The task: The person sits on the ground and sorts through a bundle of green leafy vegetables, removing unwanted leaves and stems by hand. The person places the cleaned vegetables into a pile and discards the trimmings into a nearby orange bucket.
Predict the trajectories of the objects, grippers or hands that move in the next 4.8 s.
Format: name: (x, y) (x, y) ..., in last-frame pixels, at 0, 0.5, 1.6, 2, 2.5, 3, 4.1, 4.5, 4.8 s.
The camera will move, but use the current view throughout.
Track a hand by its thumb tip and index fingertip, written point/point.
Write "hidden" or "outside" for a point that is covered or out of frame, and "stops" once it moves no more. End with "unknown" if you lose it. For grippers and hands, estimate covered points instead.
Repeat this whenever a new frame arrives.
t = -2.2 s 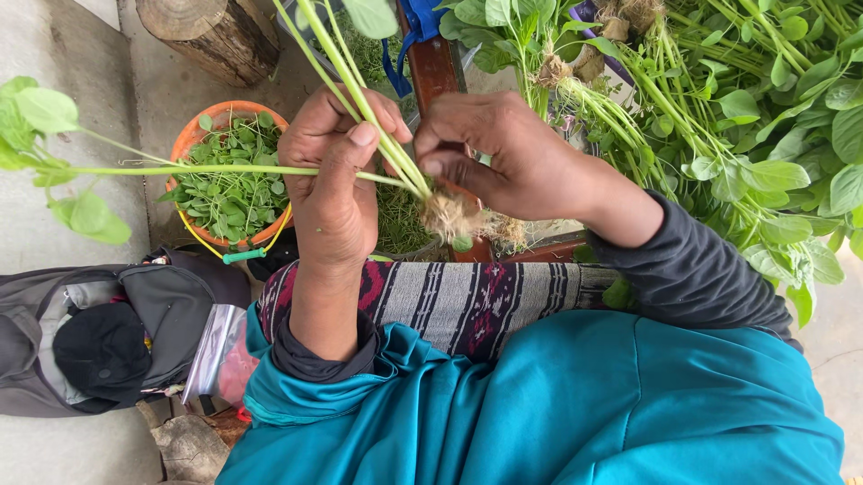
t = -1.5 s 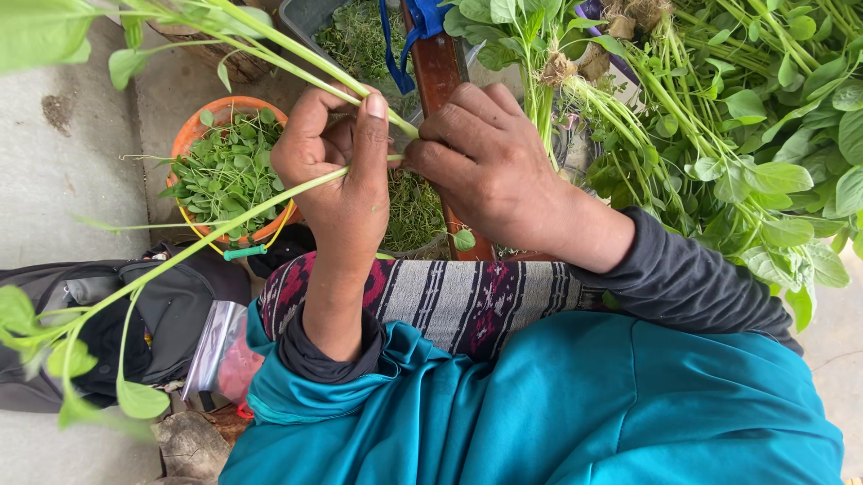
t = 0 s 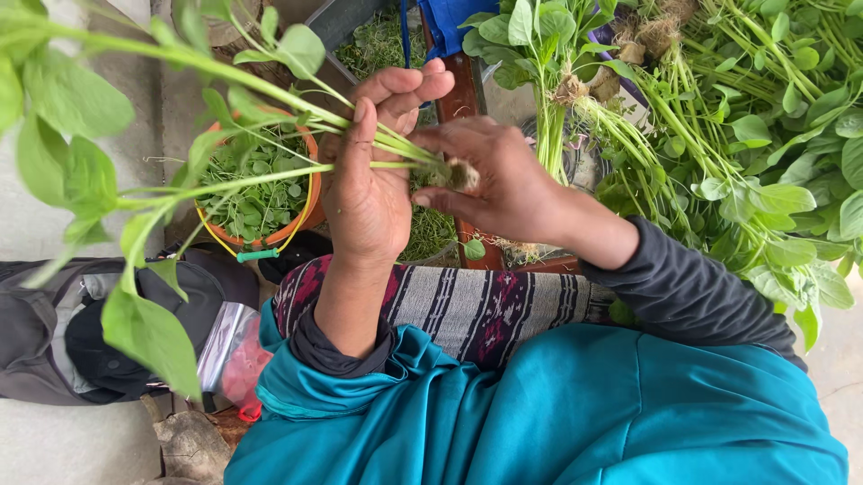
leafy green plant with root clump: (290, 108) (330, 68) (319, 56) (297, 63) (276, 74) (327, 60) (331, 57) (318, 42) (319, 25)
left hand: (361, 106)/(408, 86) (384, 99)/(405, 86) (366, 91)/(366, 55) (349, 101)/(346, 54) (315, 91)/(318, 82) (341, 97)/(362, 86) (361, 93)/(343, 78) (333, 89)/(317, 50) (341, 90)/(322, 45)
right hand: (424, 200)/(417, 147) (431, 169)/(421, 173) (377, 146)/(390, 160) (364, 144)/(386, 159) (352, 140)/(373, 155) (409, 43)/(380, 4) (449, 44)/(442, 54) (400, 84)/(396, 53) (339, 58)/(307, 3)

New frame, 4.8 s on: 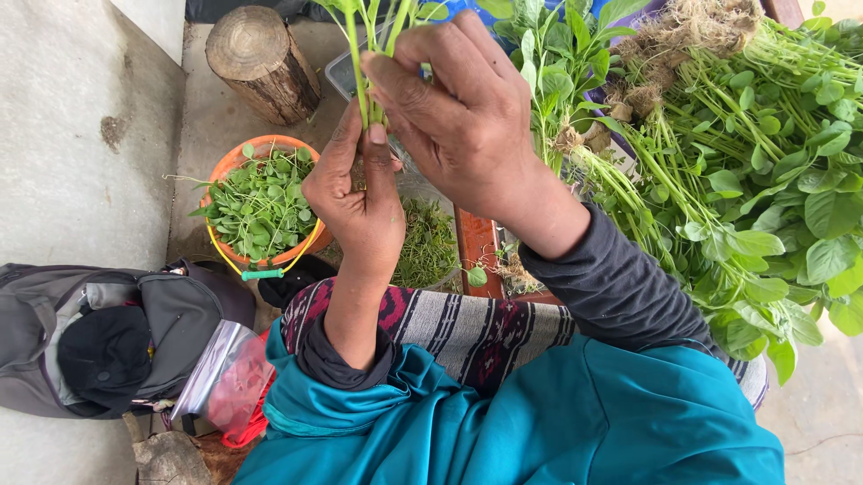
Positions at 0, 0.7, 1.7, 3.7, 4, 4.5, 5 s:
leafy green plant with root clump: (367, 74) (347, 85) (340, 78) (515, 151) (499, 158) (505, 161) (510, 150)
leafy green bunch with pale root plug: (549, 128) (549, 128) (549, 128) (549, 128) (588, 174) (591, 166) (717, 182)
left hand: (379, 128)/(367, 90) (357, 129)/(357, 106) (407, 133)/(392, 102) (534, 213)/(515, 189) (507, 209)/(501, 184) (516, 184)/(520, 177) (525, 178)/(527, 149)
right hand: (388, 101)/(375, 59) (504, 100)/(498, 112) (419, 187)/(416, 169) (592, 164)/(596, 156) (532, 186)/(554, 184) (534, 198)/(560, 167) (605, 186)/(603, 166)

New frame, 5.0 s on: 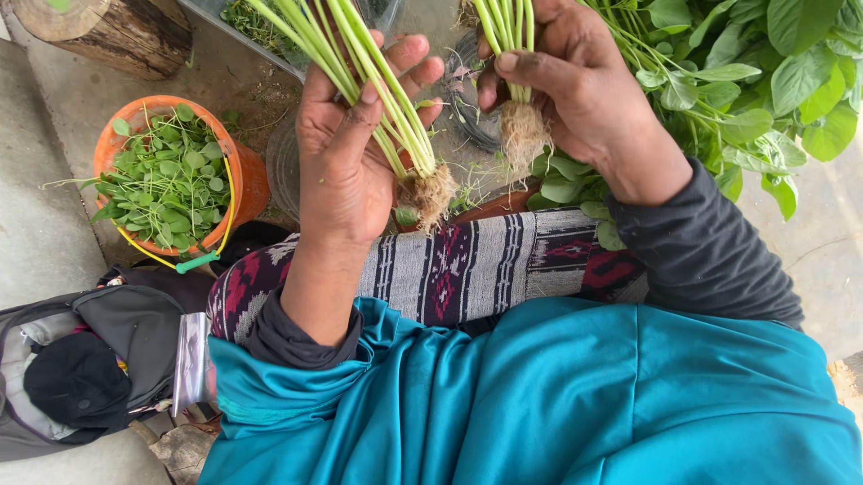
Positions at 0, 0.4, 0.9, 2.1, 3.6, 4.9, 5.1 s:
leafy green plant with root clump: (344, 57) (339, 67) (320, 67) (262, 112) (199, 168) (190, 175) (183, 177)
leafy green bunch with pale root plug: (506, 20) (446, 46) (357, 49) (299, 78) (205, 116) (199, 114) (191, 116)
left hand: (375, 89)/(372, 47) (404, 108)/(385, 79) (396, 121)/(386, 49) (362, 120)/(378, 117) (285, 111)/(277, 99) (296, 98)/(287, 97) (295, 102)/(290, 96)
right hand: (499, 60)/(489, 34) (437, 159)/(435, 54) (453, 156)/(417, 89) (471, 113)/(482, 62) (497, 121)/(472, 74) (416, 198)/(389, 179) (428, 200)/(405, 179)

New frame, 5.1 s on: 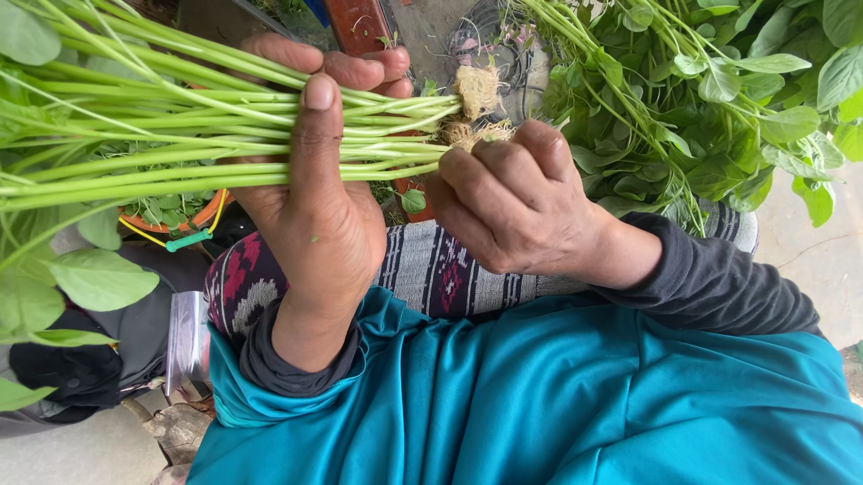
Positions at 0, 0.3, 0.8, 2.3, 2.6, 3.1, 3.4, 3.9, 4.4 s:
leafy green plant with root clump: (189, 162) (206, 162) (258, 167) (254, 202) (252, 200) (256, 202) (260, 201) (237, 186) (283, 112)
leafy green bunch with pale root plug: (202, 92) (234, 95) (293, 90) (263, 134) (263, 129) (261, 129) (263, 128) (246, 110) (303, 44)
left hand: (323, 83)/(315, 76) (337, 95)/(336, 86) (435, 146)/(373, 81) (424, 147)/(367, 130) (426, 144)/(369, 129) (418, 139)/(365, 124) (422, 137)/(368, 124) (389, 119)/(332, 110) (430, 106)/(395, 83)
right hand: (450, 199)/(430, 175) (526, 143)/(521, 124) (554, 143)/(546, 125) (513, 151)/(525, 120) (516, 158)/(516, 141) (505, 148)/(517, 122) (523, 124)/(539, 116) (581, 116)/(565, 82) (536, 135)/(507, 105)

